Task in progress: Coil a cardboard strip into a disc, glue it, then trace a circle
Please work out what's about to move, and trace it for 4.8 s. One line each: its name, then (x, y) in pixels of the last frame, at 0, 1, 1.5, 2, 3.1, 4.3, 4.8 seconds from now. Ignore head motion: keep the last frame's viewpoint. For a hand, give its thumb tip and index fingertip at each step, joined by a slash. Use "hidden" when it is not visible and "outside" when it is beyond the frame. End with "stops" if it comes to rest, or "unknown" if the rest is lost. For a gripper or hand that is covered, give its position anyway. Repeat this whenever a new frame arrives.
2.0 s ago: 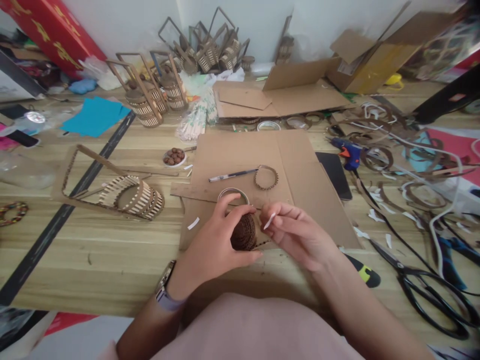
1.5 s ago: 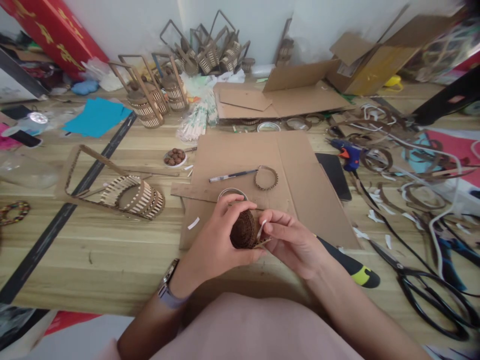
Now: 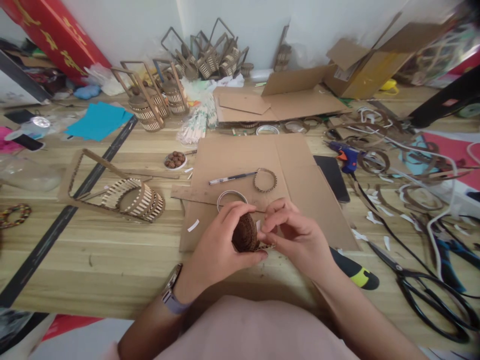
coiled cardboard disc: (245, 233) (240, 223) (242, 225) (250, 231) (242, 223) stops
short white tape piece: (259, 227) (249, 216) (251, 217) hidden (251, 217) stops
left hand: (262, 253)/(256, 211) (242, 229)/(246, 202) (244, 231)/(248, 202) (251, 240)/(260, 212) (242, 229)/(244, 201) stops
right hand: (256, 233)/(260, 228) (255, 224)/(255, 224) (255, 224)/(255, 228) (259, 218)/(269, 240) (260, 225)/(254, 227) (256, 223)/(253, 231) (256, 223)/(252, 230)

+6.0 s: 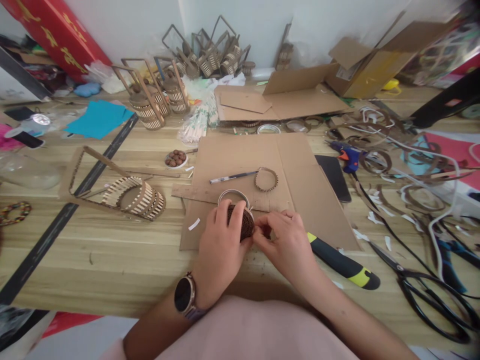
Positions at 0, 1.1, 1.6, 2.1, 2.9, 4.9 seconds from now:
coiled cardboard disc: (243, 223) (246, 228) (243, 225) (242, 225) (251, 232) (249, 235)
left hand: (243, 230)/(244, 203) (249, 239)/(249, 208) (253, 235)/(247, 204) (252, 234)/(246, 203) (259, 245)/(259, 212) (258, 240)/(255, 213)
right hand: (258, 225)/(257, 231) (379, 196)/(369, 195) (300, 206)/(296, 207) (280, 224)/(277, 229) (271, 230)/(271, 235) (363, 169)/(357, 164)

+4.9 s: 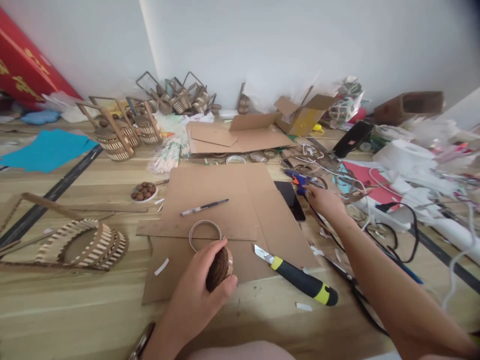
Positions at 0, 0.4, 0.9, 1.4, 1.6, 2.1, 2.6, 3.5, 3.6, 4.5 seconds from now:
coiled cardboard disc: (220, 269) (219, 268) (220, 269) (221, 273) (220, 278) (218, 279) (221, 284) (220, 273) (222, 275) (216, 289)
long corrugated cardboard strip: hidden hidden (299, 228) (277, 243) (275, 242) (274, 245) (278, 258) (280, 255) (276, 252) (244, 257)
left hand: (228, 274)/(225, 243) (227, 275)/(224, 243) (230, 278)/(238, 251) (229, 270)/(242, 262) (233, 275)/(244, 268) (236, 283)/(244, 270) (234, 299)/(244, 271) (233, 296)/(230, 240) (238, 301)/(228, 238) (224, 346)/(228, 255)
right hand: (309, 191)/(305, 187) (302, 188)/(305, 187) (254, 239)/(241, 225) (241, 265)/(228, 258) (238, 273)/(228, 271) (236, 281)/(227, 281) (230, 298)/(224, 290) unknown

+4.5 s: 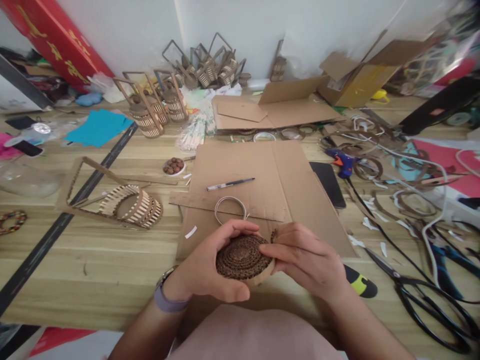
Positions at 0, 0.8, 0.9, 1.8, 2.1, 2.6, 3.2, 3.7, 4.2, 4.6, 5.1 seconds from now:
coiled cardboard disc: (245, 259) (246, 248) (247, 247) (246, 246) (241, 243) (244, 246) (224, 247) (232, 257) (235, 258) (242, 267) (245, 255)
thin white tape roll: (230, 212) (230, 212) (230, 212) (230, 212) (230, 212) (230, 212) (230, 213) (240, 211) (241, 213) (252, 219) (244, 210)
long corrugated cardboard strip: (276, 234) (270, 231) (270, 230) (272, 227) (276, 240) (276, 239) (258, 259) (267, 275) (271, 281) (277, 290) (280, 270)
left hand: (253, 308)/(257, 231) (263, 285)/(254, 223) (262, 273)/(255, 223) (267, 266)/(263, 229) (261, 255)/(259, 226) (262, 261)/(260, 230) (235, 265)/(241, 242) (241, 280)/(249, 249) (242, 280)/(250, 252) (249, 293)/(259, 261) (253, 273)/(256, 232)
right hand: (269, 259)/(256, 254) (264, 251)/(252, 243) (264, 255)/(249, 247) (264, 257)/(246, 248) (265, 250)/(267, 250) (260, 237)/(258, 236) (235, 231)/(233, 228) (272, 217)/(258, 212) (370, 207)/(368, 199) (288, 215)/(277, 203) (280, 219)/(278, 222)

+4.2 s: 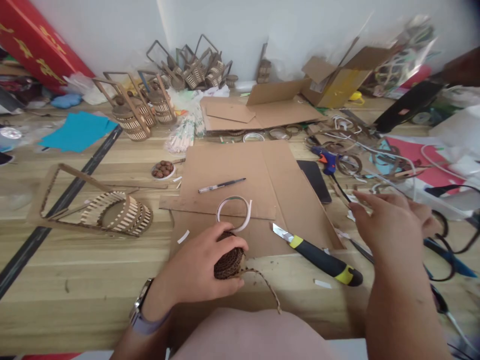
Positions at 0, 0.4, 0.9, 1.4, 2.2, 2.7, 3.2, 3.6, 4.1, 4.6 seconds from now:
coiled cardboard disc: (229, 260) (236, 267) (239, 256) (242, 257) (245, 264) (242, 271) (235, 246) stops
thin white tape roll: (233, 214) (243, 219) (236, 211) (234, 212) (239, 219) (240, 222) (231, 216) stops
long corrugated cardboard strip: (265, 279) (271, 287) (272, 268) (274, 270) (275, 281) (280, 298) (277, 266) (276, 269) (278, 268) (278, 259)
short white tape piece: hidden hidden hidden hidden hidden hidden (268, 228) (256, 238) (252, 240) (251, 236)
left hand: (236, 281)/(244, 252) (244, 293)/(252, 261) (247, 273)/(248, 231) (249, 275)/(249, 234) (255, 287)/(254, 241) (251, 289)/(255, 245) (256, 266)/(244, 223) (257, 267)/(251, 234) (254, 264)/(249, 237) (252, 260)/(247, 234)
right hand: (352, 200)/(350, 193) (278, 213)/(268, 202) (271, 217)/(269, 220) (275, 208)/(269, 207) (265, 218)/(263, 222) (294, 204)/(293, 206) (276, 231)/(271, 225) (257, 239)/(258, 233) (251, 242)/(256, 235) (247, 241)/(254, 234)

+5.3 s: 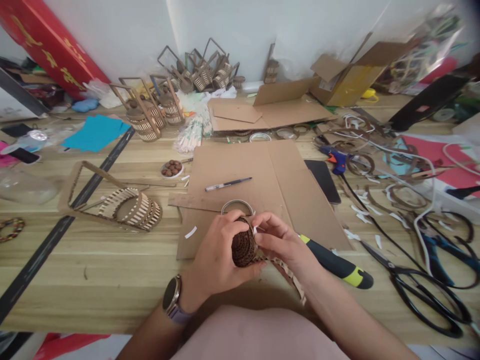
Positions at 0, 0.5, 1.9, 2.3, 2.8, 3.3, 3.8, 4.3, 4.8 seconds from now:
coiled cardboard disc: (245, 246) (247, 246) (237, 235) (238, 237) (239, 238) (237, 234) (240, 236) (249, 244) (252, 246)
long corrugated cardboard strip: (288, 271) (290, 273) (274, 264) (275, 263) (272, 268) (269, 271) (271, 273) (277, 269) (282, 274)
short white tape piece: (255, 231) (258, 231) (249, 229) (251, 230) (250, 229) (249, 228) (258, 231) (266, 234) (264, 232)
left hand: (266, 262)/(251, 228) (266, 262)/(255, 233) (246, 241)/(250, 218) (246, 243)/(251, 221) (247, 243)/(252, 221) (246, 240)/(250, 218) (247, 240)/(253, 221) (254, 248)/(253, 213) (257, 254)/(257, 219)
right hand: (254, 235)/(255, 227) (254, 237)/(247, 208) (257, 231)/(254, 238) (258, 229)/(256, 242) (257, 229)/(257, 242) (258, 230)/(253, 237) (260, 231)/(262, 242) (284, 217)/(284, 225) (274, 232)/(273, 237)

